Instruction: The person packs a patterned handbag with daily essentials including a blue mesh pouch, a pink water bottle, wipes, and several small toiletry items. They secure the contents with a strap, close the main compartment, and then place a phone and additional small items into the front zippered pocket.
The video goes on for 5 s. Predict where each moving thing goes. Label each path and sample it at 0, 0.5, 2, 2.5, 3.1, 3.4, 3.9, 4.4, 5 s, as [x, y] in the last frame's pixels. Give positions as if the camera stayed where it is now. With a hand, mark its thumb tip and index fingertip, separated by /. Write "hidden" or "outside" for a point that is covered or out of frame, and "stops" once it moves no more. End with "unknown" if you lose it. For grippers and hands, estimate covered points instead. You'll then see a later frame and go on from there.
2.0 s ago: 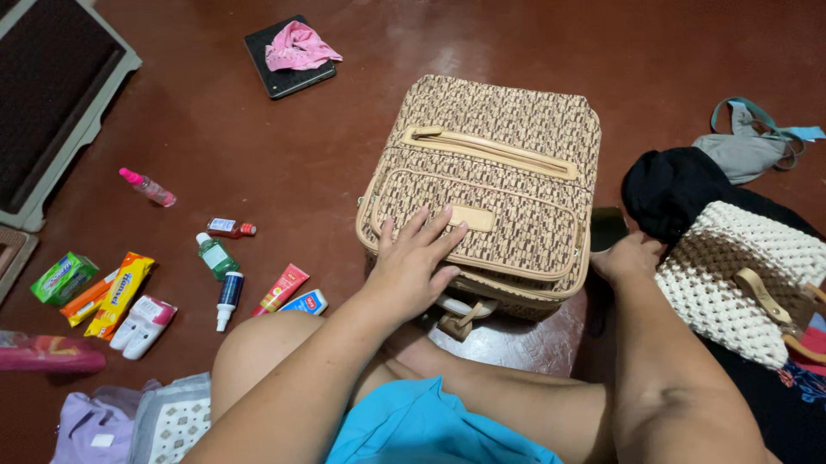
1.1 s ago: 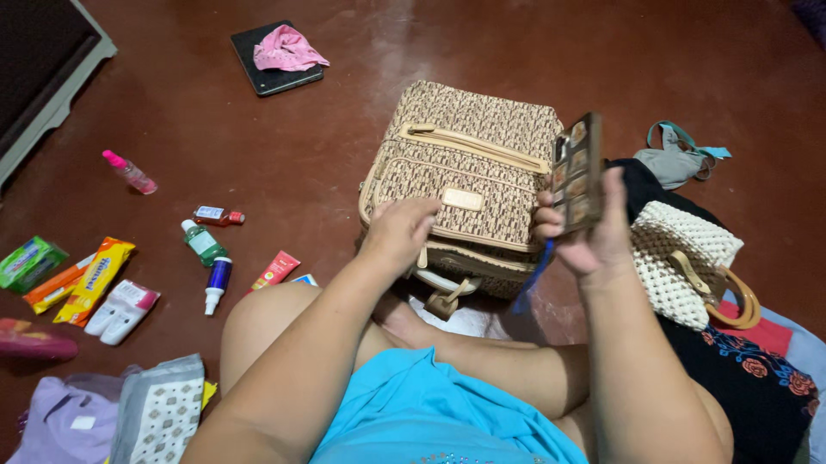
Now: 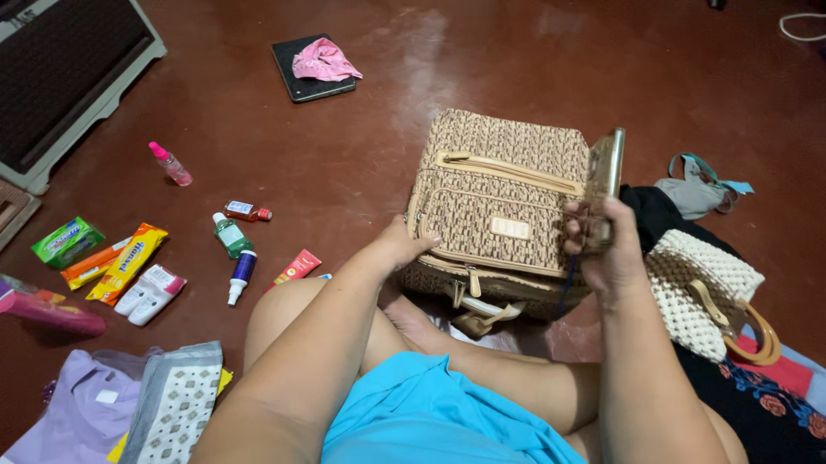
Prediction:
black phone with blue strap: [603, 189] [527, 201] [534, 192] [541, 144] [537, 155] stops
pink-red cream tube: [297, 269] [297, 269] [297, 269] [297, 269] [297, 269] [297, 269] [297, 269] [304, 214] [497, 237]
left hand: [437, 239]/[417, 220] [442, 241]/[427, 219] [433, 210]/[428, 169] [383, 184]/[375, 169] [376, 194]/[376, 179] [283, 208]/[282, 196] [305, 282]/[287, 256] [295, 232]/[290, 218] [466, 252]/[477, 224]
right hand: [607, 199]/[586, 190] [512, 233]/[561, 197] [526, 219]/[565, 198] [543, 179]/[573, 126] [511, 260]/[497, 208] [526, 234]/[513, 210] [533, 211]/[537, 206] [531, 203]/[537, 193] [526, 211]/[535, 205]

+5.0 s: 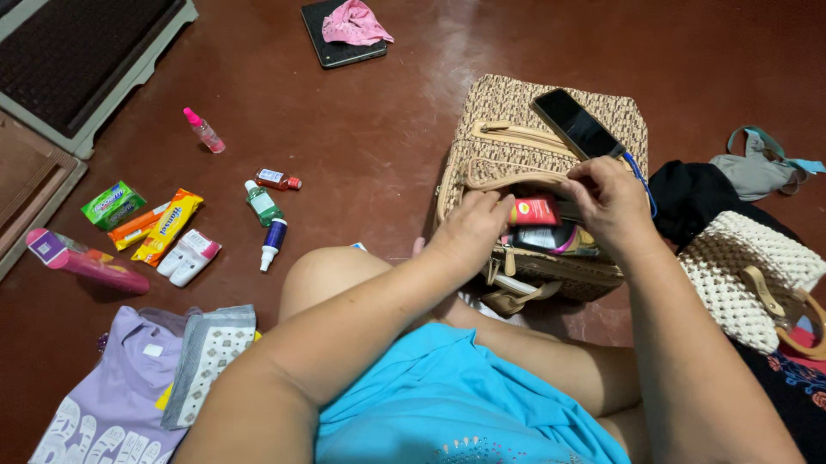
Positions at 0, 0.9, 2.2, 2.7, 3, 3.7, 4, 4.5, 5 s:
pink-red cream tube: [530, 211] [400, 188] [337, 237] stops
blue bottle with white nozzle: [272, 242] [272, 242] [316, 186] [521, 220] [532, 205] hidden hidden hidden hidden
black sachet: [542, 237] [542, 237] [542, 237] [542, 237] [542, 237] [544, 267] [541, 216] hidden hidden
left hand: [496, 227]/[509, 198] [388, 196]/[384, 170] [301, 198]/[300, 191] [500, 221]/[496, 213] [501, 201]/[497, 186] [510, 208]/[509, 198] [518, 216]/[512, 199] [502, 225]/[504, 222] [521, 231]/[526, 224]
right hand: [564, 185]/[574, 178] [562, 202]/[558, 186] [563, 194]/[567, 180] [565, 199]/[572, 185] [562, 202]/[568, 188] [562, 279]/[543, 256] [560, 237]/[550, 211] [552, 236]/[549, 228] [545, 235]/[543, 217]

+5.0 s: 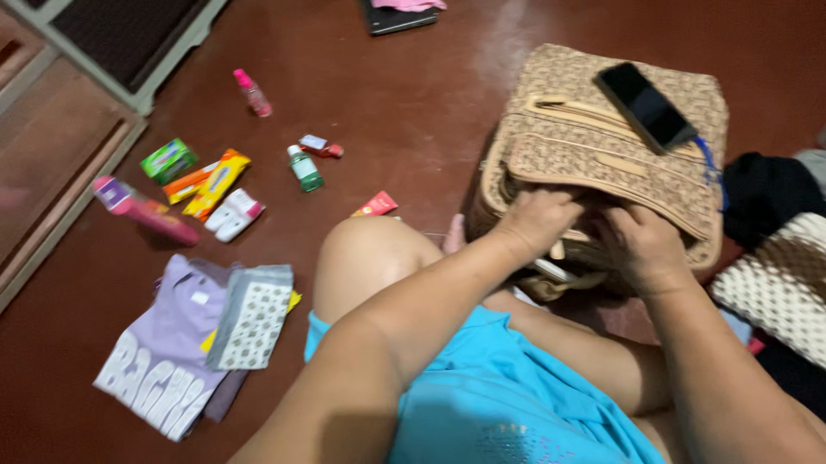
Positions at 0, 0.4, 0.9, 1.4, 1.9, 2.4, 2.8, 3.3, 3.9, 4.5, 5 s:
blue bottle with white nozzle: hidden hidden hidden hidden hidden hidden [605, 226] [605, 226] [627, 216] [607, 215] [614, 213]
green bottle with white cap: [303, 168] [303, 168] [303, 168] [298, 155] [306, 170] [397, 150] [562, 219] [590, 211] [596, 195] [606, 188] [606, 188]
left hand: [572, 217]/[578, 210] [575, 210]/[578, 205] [351, 130]/[348, 121] [334, 180]/[308, 148] [311, 183]/[300, 178] [380, 161]/[388, 145] [533, 214]/[541, 205] [558, 201]/[553, 192] [555, 181]/[552, 176] [553, 199]/[534, 175] [537, 183]/[529, 183]
right hand: [599, 223]/[599, 204] [604, 217]/[590, 190] [599, 214]/[593, 188] [601, 216]/[595, 192] [605, 214]/[599, 189] [604, 215]/[611, 190] [619, 226]/[615, 185] [609, 248]/[636, 197] [640, 238]/[649, 210] [642, 238]/[638, 214] [651, 233]/[650, 203]

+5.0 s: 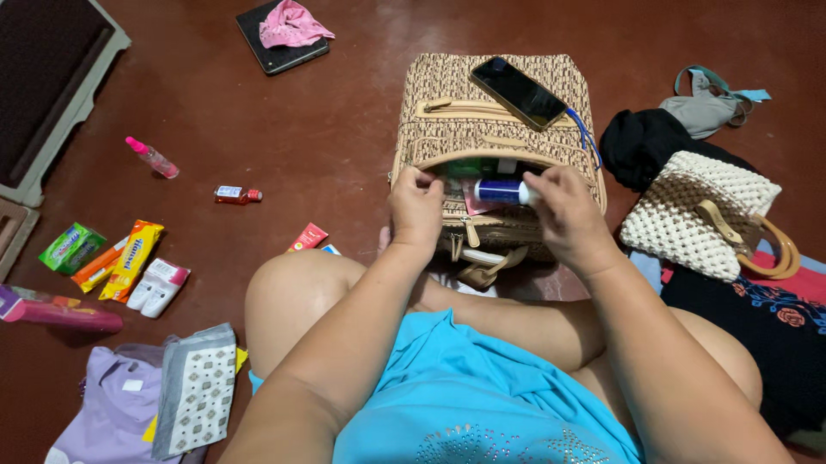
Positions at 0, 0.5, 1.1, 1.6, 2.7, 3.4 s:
blue bottle with white nozzle: [503, 192] [533, 174] [591, 179] [657, 195] hidden hidden
left hand: [437, 182]/[430, 183] [489, 212]/[493, 192] [486, 205]/[494, 196] [503, 206]/[503, 196] [540, 247]/[547, 212] [538, 243]/[550, 213]
right hand: [537, 202]/[526, 176] [562, 182]/[562, 164] [626, 167]/[632, 154] [681, 174]/[680, 175] [593, 191]/[590, 166] [600, 194]/[602, 179]

